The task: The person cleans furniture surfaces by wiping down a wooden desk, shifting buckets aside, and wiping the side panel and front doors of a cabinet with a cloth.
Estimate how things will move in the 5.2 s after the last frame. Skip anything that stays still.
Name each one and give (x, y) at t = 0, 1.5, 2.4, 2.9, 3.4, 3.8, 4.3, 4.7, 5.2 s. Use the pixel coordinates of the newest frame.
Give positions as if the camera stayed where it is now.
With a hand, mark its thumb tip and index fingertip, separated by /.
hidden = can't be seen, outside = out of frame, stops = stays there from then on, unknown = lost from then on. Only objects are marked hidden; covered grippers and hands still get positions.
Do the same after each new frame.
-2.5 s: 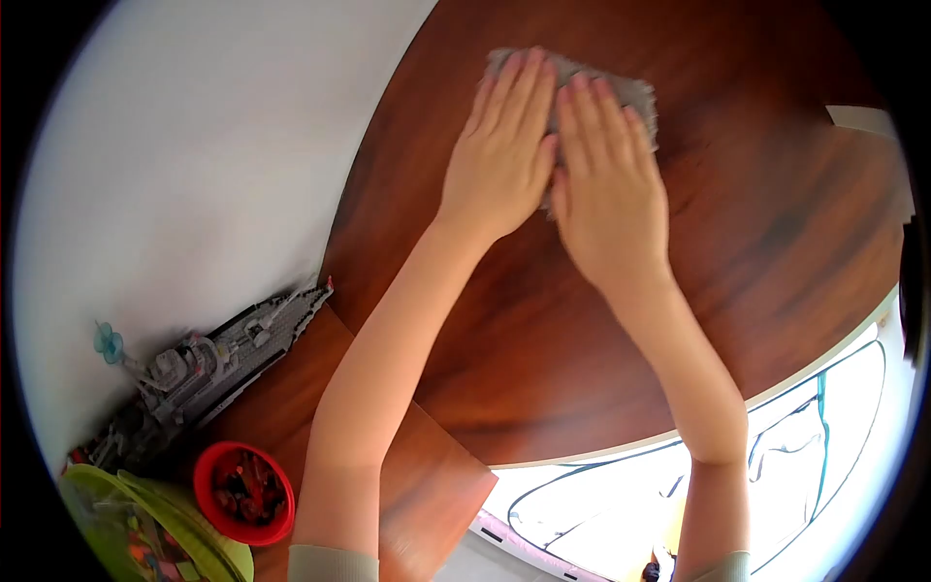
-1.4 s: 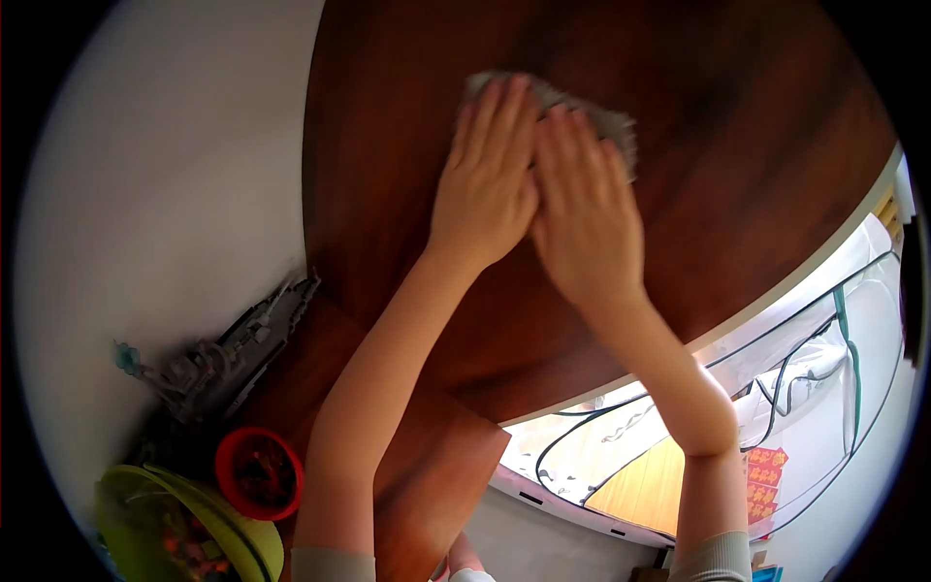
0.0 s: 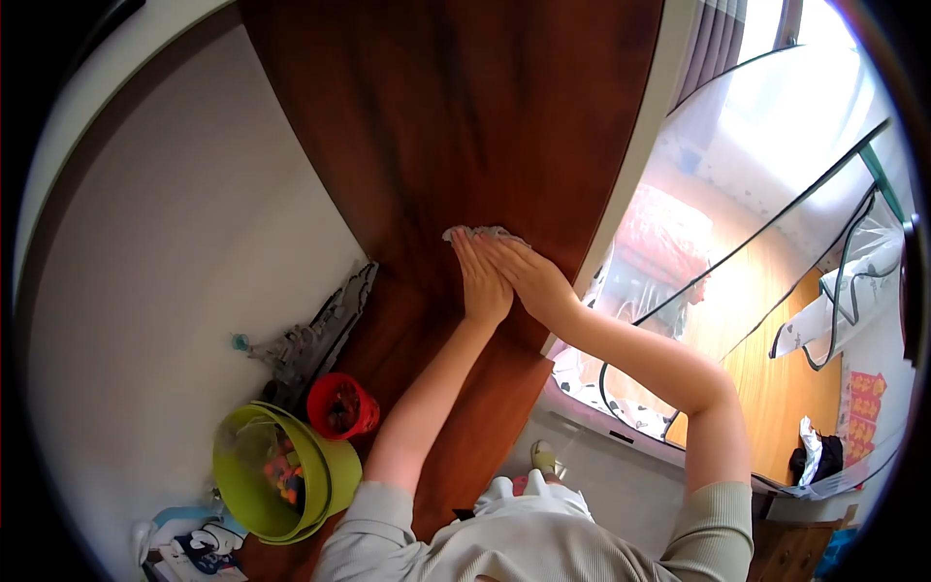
gray cleaning cloth: (487, 240) (578, 177) (546, 180) (497, 289) (488, 210) (464, 240) (451, 226) (428, 191) (423, 253)
left hand: (505, 260)/(471, 231) (573, 207)/(558, 152) (557, 207)/(525, 157) (510, 299)/(481, 282) (504, 230)/(463, 197) (477, 251)/(442, 230) (462, 246)/(430, 220) (447, 204)/(404, 180) (443, 253)/(407, 246)
right hand: (516, 274)/(484, 242) (582, 218)/(582, 169) (557, 213)/(550, 170) (523, 314)/(500, 293) (511, 248)/(492, 209) (487, 276)/(465, 246) (476, 265)/(453, 235) (451, 228)/(426, 195) (451, 277)/(427, 258)

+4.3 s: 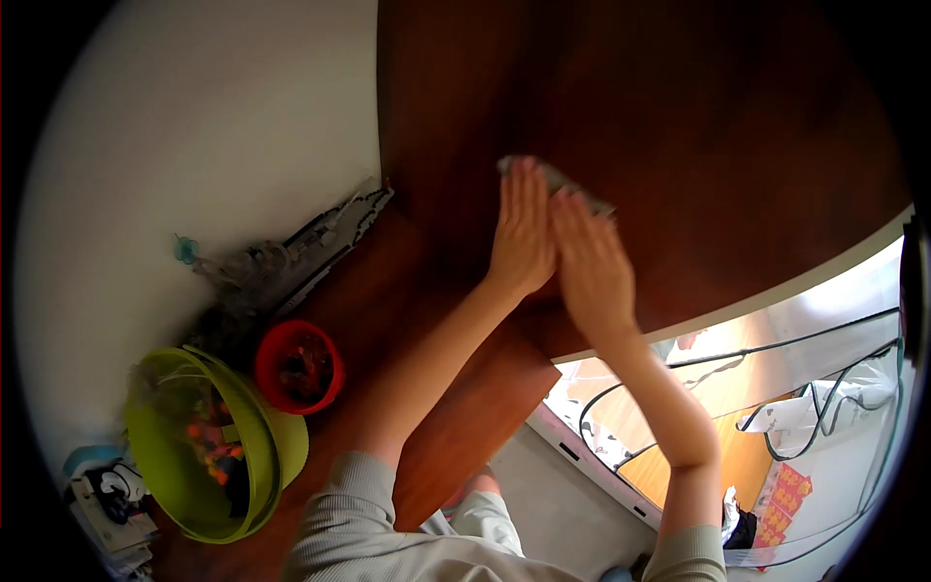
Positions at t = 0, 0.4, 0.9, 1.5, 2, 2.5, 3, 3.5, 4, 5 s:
gray cleaning cloth: (556, 189) (567, 132) (480, 204) (469, 130) (437, 155) (404, 95) (434, 217) (424, 221) (485, 288) (719, 269)
left hand: (554, 219)/(531, 169) (574, 161)/(540, 102) (507, 213)/(460, 186) (491, 150)/(444, 116) (456, 167)/(413, 142) (430, 102)/(379, 86) (457, 227)/(418, 216) (443, 237)/(420, 219) (506, 308)/(478, 285) (715, 285)/(711, 234)
right hand: (568, 251)/(557, 202) (576, 196)/(567, 138) (506, 247)/(485, 212) (482, 186)/(469, 141) (457, 200)/(442, 165) (416, 133)/(403, 99) (452, 250)/(437, 222) (440, 251)/(422, 228) (514, 322)/(492, 298) (711, 334)/(728, 291)

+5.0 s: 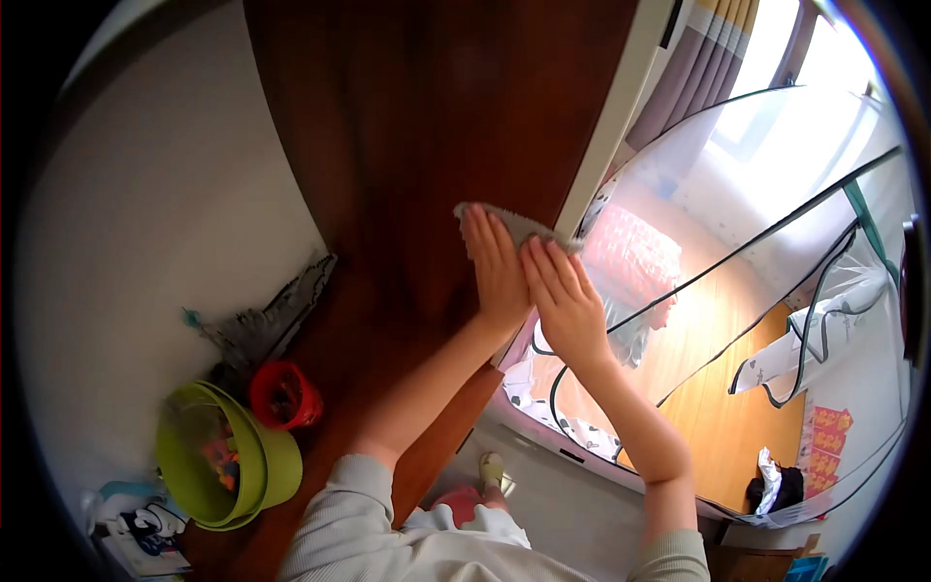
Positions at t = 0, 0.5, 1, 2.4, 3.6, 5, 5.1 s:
gray cleaning cloth: (519, 236) (589, 53) (516, 79) hidden hidden hidden hidden
left hand: (536, 251)/(489, 212) (602, 98)/(571, 14) (497, 94)/outside unknown
right hand: (541, 292)/(530, 250) (604, 152)/(607, 82) (507, 88)/outside unknown

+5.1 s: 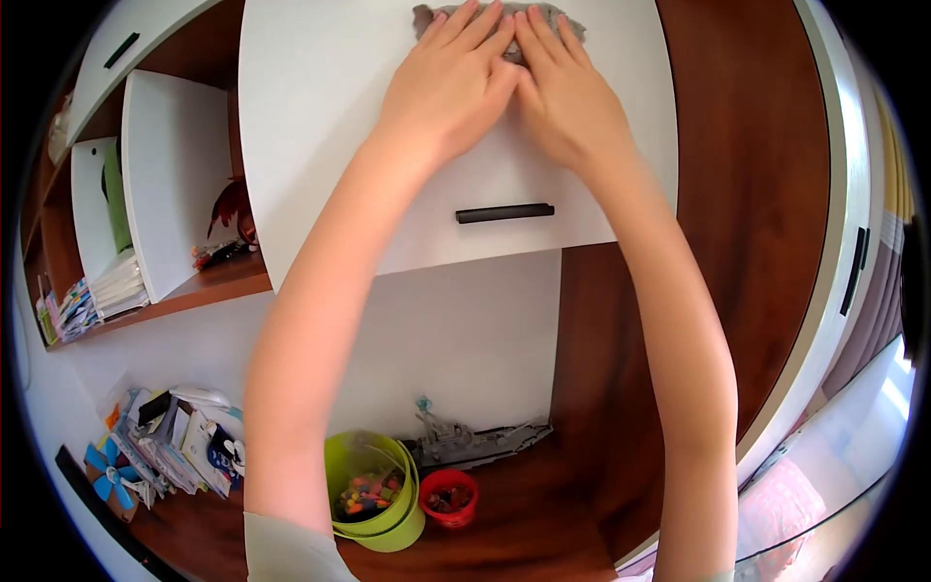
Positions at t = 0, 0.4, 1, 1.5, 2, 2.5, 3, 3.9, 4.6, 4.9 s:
gray cleaning cloth: (503, 29) (491, 165) (575, 188) (606, 50) (641, 129) (637, 184) (504, 244) (447, 255) (788, 354) (813, 331)
left hand: (492, 60)/(506, 20) (449, 223)/(490, 172) (552, 239)/(577, 191) (604, 87)/(608, 43) (634, 186)/(639, 130) (628, 262)/(638, 195) (491, 323)/(498, 254) (436, 320)/(442, 264) (762, 430)/(788, 374) (793, 400)/(811, 347)
right hand: (506, 67)/(522, 17) (535, 237)/(510, 176) (606, 244)/(588, 196) (619, 84)/(618, 43) (654, 158)/(651, 114) (648, 217)/(650, 170) (520, 277)/(516, 233) (470, 276)/(458, 257) (796, 391)/(803, 367) (796, 388)/(824, 330)

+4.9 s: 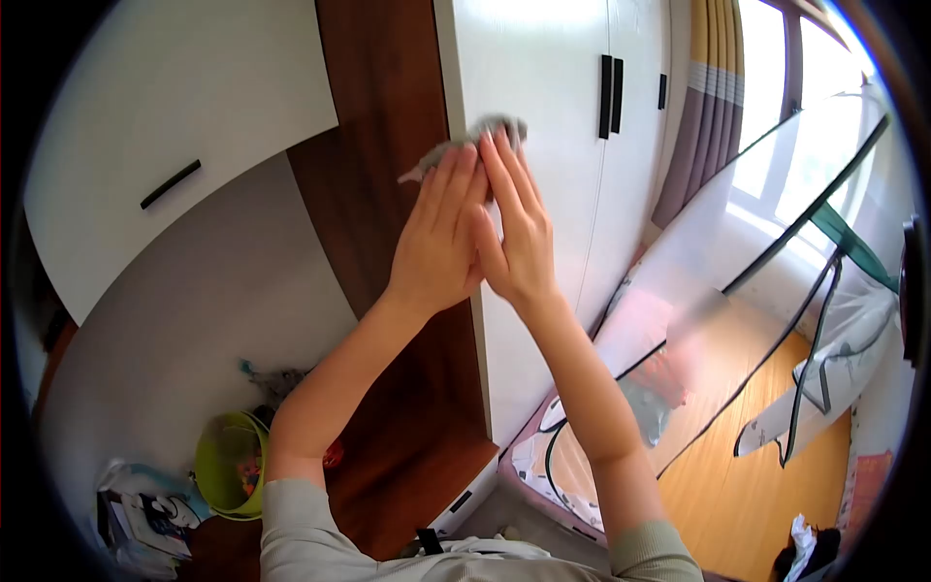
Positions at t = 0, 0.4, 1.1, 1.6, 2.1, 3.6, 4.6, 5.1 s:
gray cleaning cloth: (473, 148) (472, 62) (472, 5) (478, 134) outside outside outside (481, 180)
left hand: (489, 223)/(479, 164) (499, 142)/(472, 72) (497, 88)/(472, 12) (506, 212)/(476, 139) (485, 1)/outside outside outside (505, 249)/(471, 193)
right hand: (467, 209)/(486, 143) (458, 142)/(485, 64) (447, 84)/(483, 8) (470, 211)/(490, 128) outside outside outside (482, 261)/(473, 184)

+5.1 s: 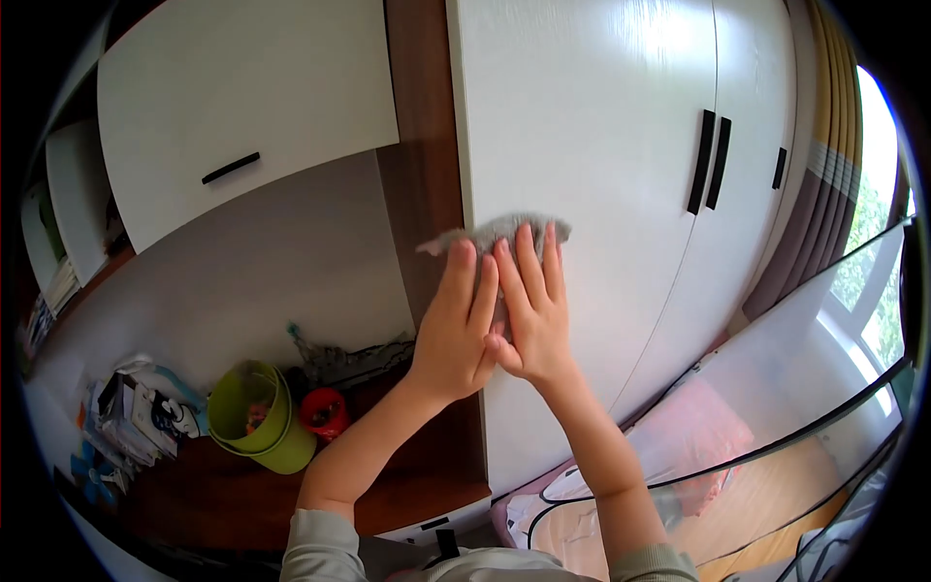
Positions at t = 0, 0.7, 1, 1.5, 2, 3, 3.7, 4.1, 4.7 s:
gray cleaning cloth: (499, 240) (494, 36) (538, 110) (603, 122) (650, 35) (705, 81) (689, 128) (700, 88) (717, 112)
left hand: (507, 323)/(484, 252) (500, 126)/(509, 37) (538, 230)/(550, 137) (588, 221)/(604, 139) (637, 116)/(658, 46) (685, 128)/(706, 87) (663, 186)/(681, 136) (690, 136)/(704, 95) (713, 113)/(719, 107)
right hand: (472, 330)/(490, 242) (509, 107)/(511, 22) (570, 186)/(550, 102) (618, 189)/(614, 116) (653, 84)/(662, 30) (690, 120)/(715, 79) (672, 183)/(700, 129) (689, 131)/(713, 91) (729, 135)/(727, 118)

